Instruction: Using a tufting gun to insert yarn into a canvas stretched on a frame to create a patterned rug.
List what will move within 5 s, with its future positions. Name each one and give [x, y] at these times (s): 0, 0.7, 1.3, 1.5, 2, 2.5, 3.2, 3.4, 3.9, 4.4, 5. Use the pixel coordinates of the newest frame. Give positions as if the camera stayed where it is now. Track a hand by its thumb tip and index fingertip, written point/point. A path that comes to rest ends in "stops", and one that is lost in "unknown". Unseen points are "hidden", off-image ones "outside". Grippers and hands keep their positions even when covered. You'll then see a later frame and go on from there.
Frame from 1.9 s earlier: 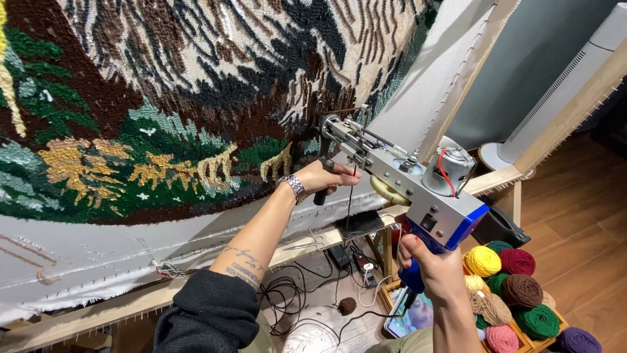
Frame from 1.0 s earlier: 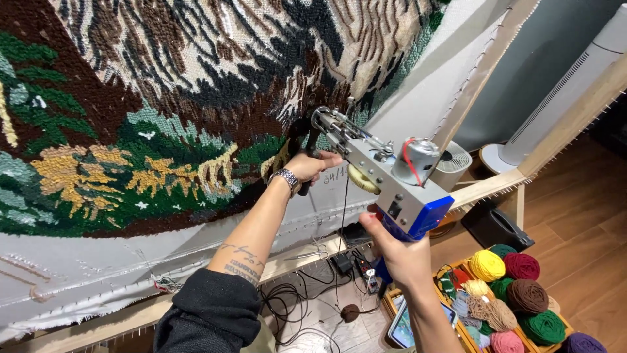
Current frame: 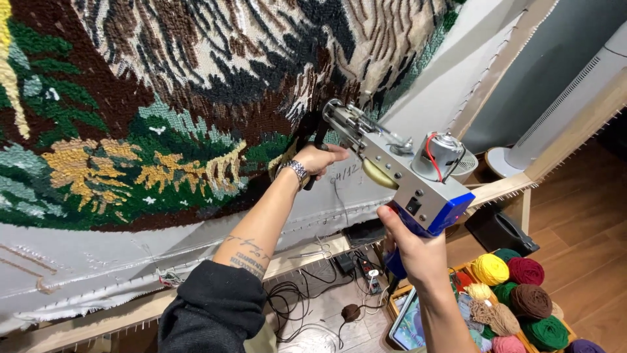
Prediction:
silver and blue tufting gun: [407, 179] [429, 207] [466, 220] [469, 219] [467, 225] [472, 227] [475, 232] [474, 232] [475, 231] [473, 234] [465, 227]
dark brown yarn strand: [340, 191] [364, 209] [377, 212] [379, 213] [388, 213] [393, 214] [394, 217] [392, 217] [393, 218] [391, 219] [384, 215]
left hand: [344, 155]/[342, 153] [371, 183]/[367, 172] [392, 184]/[392, 184] [392, 185]/[394, 184] [381, 205]/[385, 188] [327, 114]/[327, 108] [321, 120]/[318, 131] [326, 125]/[324, 127] [322, 111]/[323, 112] [331, 113]/[330, 113] [328, 136]/[327, 144]
right hand: [378, 208]/[391, 230] [413, 256]/[421, 256] [447, 274]/[450, 272] [453, 276]/[446, 299] [455, 281]/[460, 268] [459, 287]/[464, 262] [467, 294]/[471, 258] [468, 295]/[471, 258] [472, 297]/[473, 260] [471, 301]/[471, 264] [462, 296]/[464, 252]

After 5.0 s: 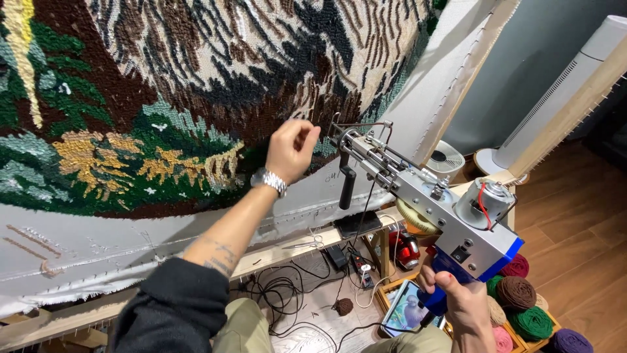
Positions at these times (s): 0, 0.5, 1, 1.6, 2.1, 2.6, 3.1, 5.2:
silver and blue tufting gun: [441, 211] [437, 212] [443, 213] [443, 213] [448, 218] [447, 221] [449, 221] [424, 236]
dark brown yarn strand: [368, 201] [359, 200] [357, 200] [353, 205] [353, 210] [353, 212] [356, 213] [344, 262]
left hand: [317, 129]/[317, 137] [347, 205]/[362, 192] [352, 206]/[361, 215] [317, 149]/[319, 138] [310, 152]/[312, 151] [313, 153]/[317, 158] [291, 152]/[297, 155] [341, 225]/[351, 231]
right hand: [436, 271]/[441, 235] [447, 278]/[430, 243] [457, 280]/[427, 245] [465, 282]/[429, 247] [477, 288]/[434, 251] [476, 291]/[430, 253] [485, 293]/[432, 257] [458, 287]/[428, 276]

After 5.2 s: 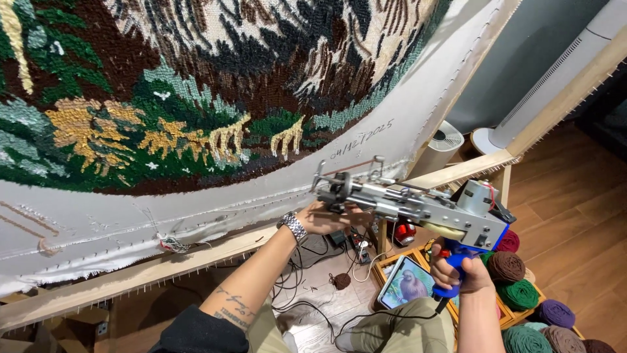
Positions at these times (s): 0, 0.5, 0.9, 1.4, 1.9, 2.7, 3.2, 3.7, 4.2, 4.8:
silver and blue tufting gun: [431, 214] [430, 216] [433, 215] [449, 190] [436, 170] [401, 156] [387, 156] [394, 152] [393, 152] [398, 146]
dark brown yarn strand: [350, 240] [347, 244] [350, 244] [358, 189] [361, 173] [346, 166] [342, 162] [341, 158] [349, 163] [357, 158]
left hand: [345, 204]/[355, 209] [339, 212]/[359, 216] [345, 216]/[352, 209] [364, 167]/[360, 166] [362, 144]/[355, 152] [344, 133]/[336, 134] [339, 121]/[335, 129] [340, 116]/[307, 122] [341, 117]/[337, 124] [344, 111]/[343, 117]
right hand: [465, 263]/[434, 252] [465, 265]/[432, 253] [470, 267]/[434, 252] [446, 237]/[439, 220] [427, 216]/[437, 205] [381, 193]/[390, 210] [365, 193]/[377, 186] [367, 184]/[377, 200] [368, 185]/[378, 200] [374, 179]/[385, 186]

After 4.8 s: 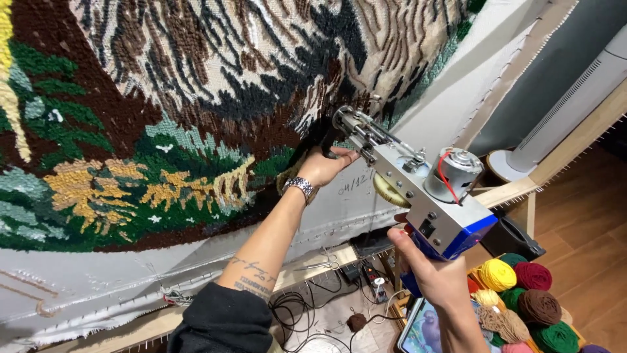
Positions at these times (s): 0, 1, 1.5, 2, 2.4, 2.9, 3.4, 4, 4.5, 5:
silver and blue tufting gun: [416, 191] [421, 184] [442, 191] [416, 184] [425, 176] [486, 217] [528, 232] [509, 228] [514, 237] [511, 238]
dark brown yarn strand: [370, 201] [372, 189] [376, 204] [362, 193] [375, 193] [399, 210] [428, 205] [427, 208] [421, 217] [420, 218]
left hand: [355, 153]/[354, 158] [362, 142]/[358, 146] [376, 172]/[377, 163] [363, 149]/[358, 147] [370, 136]/[370, 151] [407, 184]/[410, 181] [420, 195]/[417, 167] [340, 95]/[339, 93] [315, 109]/[319, 114] [349, 106]/[344, 101]
right hand: [393, 233]/[406, 239] [406, 223]/[415, 214] [432, 245]/[440, 249] [405, 231]/[407, 228] [414, 220]/[422, 238] [477, 273]/[482, 278] [516, 297]/[492, 261] [508, 294]/[491, 279] [515, 307]/[492, 274] [515, 310]/[491, 278]

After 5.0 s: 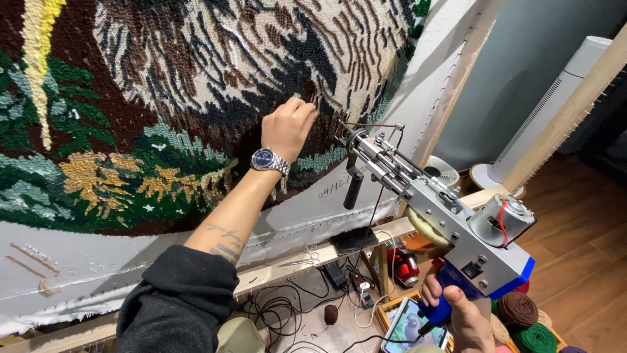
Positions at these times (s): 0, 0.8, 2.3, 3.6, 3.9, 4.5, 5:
silver and blue tufting gun: [449, 224] [443, 228] [435, 237] [435, 239] [430, 239] [393, 263] [402, 256]
dark brown yarn strand: [376, 208] [370, 213] [363, 225] [362, 226] [362, 227] [334, 272] [318, 266]
left hand: [317, 113]/[313, 109] [306, 102]/[307, 103] [290, 175]/[304, 150] [275, 158]/[292, 144] [261, 197]/[280, 174] [340, 246]/[339, 252] [328, 238]/[332, 234]
right hand: [448, 282]/[435, 259] [443, 288]/[446, 251] [437, 303]/[441, 268] [440, 303]/[436, 268] [436, 307]/[435, 274] [414, 330]/[424, 282] [404, 311]/[415, 298]

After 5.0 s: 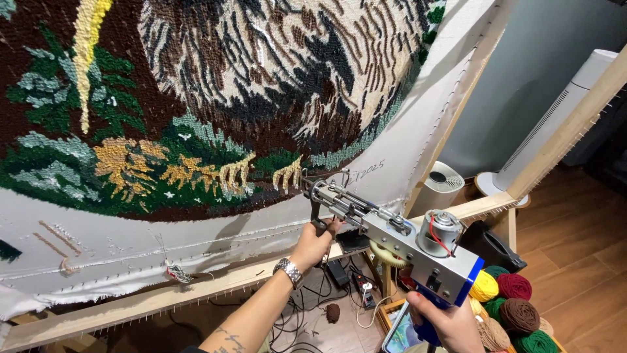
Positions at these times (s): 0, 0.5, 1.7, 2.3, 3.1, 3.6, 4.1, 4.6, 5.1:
silver and blue tufting gun: [409, 245] [413, 247] [449, 235] [446, 206] [407, 190] [417, 187] [415, 185] [421, 184] [451, 207]
dark brown yarn strand: [328, 253] [334, 251] [373, 233] [378, 209] [364, 199] [372, 192] [375, 191] [375, 190] [389, 202]
left hand: [338, 226]/[342, 224] [343, 220]/[342, 218] [387, 215]/[380, 215] [392, 186]/[386, 188] [371, 169]/[369, 171] [378, 167]/[370, 168] [379, 164]/[371, 161] [380, 164]/[372, 162] [402, 180]/[399, 183]
right hand: [410, 295]/[420, 284] [422, 290]/[433, 268] [446, 278]/[451, 263] [440, 244]/[451, 229] [395, 217]/[416, 199] [402, 213]/[408, 220] [401, 207]/[409, 202] [410, 212]/[420, 206] [445, 247]/[457, 232]

